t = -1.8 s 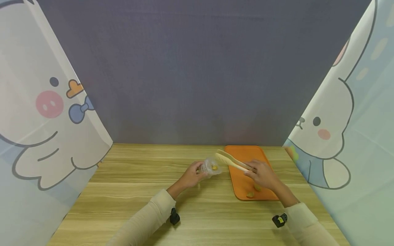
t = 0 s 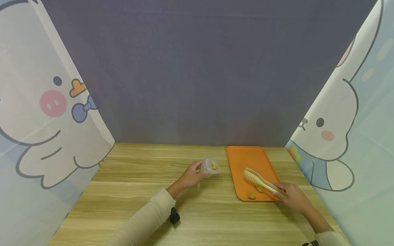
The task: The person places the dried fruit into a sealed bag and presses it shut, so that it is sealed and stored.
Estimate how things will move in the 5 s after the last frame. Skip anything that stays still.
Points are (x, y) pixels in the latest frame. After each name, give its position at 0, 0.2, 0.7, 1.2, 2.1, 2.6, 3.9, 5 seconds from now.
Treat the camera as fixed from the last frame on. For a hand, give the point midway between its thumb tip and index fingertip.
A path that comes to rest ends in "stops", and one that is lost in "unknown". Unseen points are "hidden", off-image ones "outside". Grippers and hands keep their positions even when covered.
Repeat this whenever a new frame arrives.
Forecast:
cream kitchen tongs: (272, 189) (273, 189) (274, 192) (275, 193) (275, 192) (271, 185) (253, 170) (239, 165)
right hand: (275, 194) (276, 196) (278, 199) (279, 200) (279, 198) (275, 192) (256, 175) (241, 171)

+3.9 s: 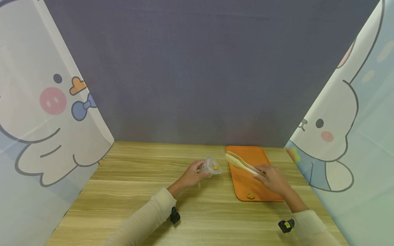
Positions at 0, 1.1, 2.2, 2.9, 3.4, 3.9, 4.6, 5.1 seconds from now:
cream kitchen tongs: (252, 170) (239, 165) (234, 165) (244, 170) (254, 174) (259, 178) (264, 185) (267, 190)
right hand: (255, 175) (240, 170) (235, 170) (247, 173) (257, 179) (262, 183) (268, 191) (271, 195)

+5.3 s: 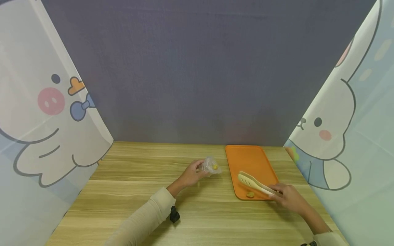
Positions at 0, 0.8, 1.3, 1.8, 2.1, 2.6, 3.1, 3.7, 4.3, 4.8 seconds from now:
cream kitchen tongs: (267, 190) (269, 196) (270, 198) (270, 198) (270, 196) (270, 194) (268, 194) (267, 193) (264, 184) (257, 174)
right hand: (271, 196) (273, 202) (274, 204) (274, 205) (273, 203) (273, 200) (272, 201) (270, 199) (269, 190) (261, 180)

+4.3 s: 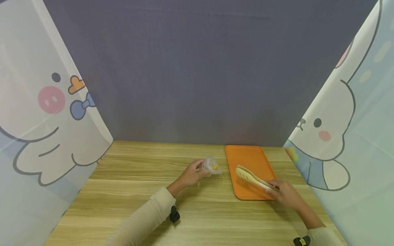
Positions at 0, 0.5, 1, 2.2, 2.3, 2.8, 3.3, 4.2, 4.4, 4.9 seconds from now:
cream kitchen tongs: (263, 184) (256, 174) (248, 169) (235, 165) (235, 165) (237, 164) (247, 162) (274, 168) (278, 170) (283, 173)
right hand: (268, 190) (260, 180) (250, 174) (236, 170) (236, 169) (239, 169) (250, 167) (276, 172) (280, 173) (287, 176)

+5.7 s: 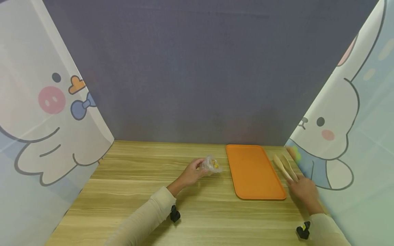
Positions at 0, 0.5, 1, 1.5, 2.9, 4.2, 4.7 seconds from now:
cream kitchen tongs: (292, 178) (293, 180) (294, 182) (298, 187) stops
clear zip bag of dried fruit: (211, 166) (211, 166) (211, 166) (212, 166) (215, 167) (218, 170) (218, 171)
left hand: (207, 167) (207, 167) (207, 167) (208, 166) (210, 167) (211, 170) (211, 177)
right hand: (298, 181) (298, 186) (297, 188) (298, 180) (233, 167) (228, 171) (229, 165)

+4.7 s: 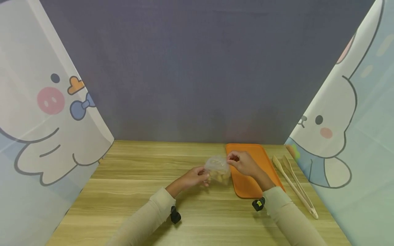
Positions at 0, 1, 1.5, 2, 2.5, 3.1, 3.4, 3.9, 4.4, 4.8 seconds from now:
clear zip bag of dried fruit: (217, 170) (217, 165) (217, 160) (217, 160) (217, 161) (210, 156) (212, 154) (213, 153) (212, 155) (211, 158)
left hand: (210, 176) (205, 184) (206, 181) (203, 163) (206, 156) (205, 148) (208, 144) (208, 140) (203, 141) (207, 144)
right hand: (227, 164) (231, 146) (229, 145) (226, 145) (226, 147) (227, 150) (223, 163) (218, 174) (221, 177) (223, 168)

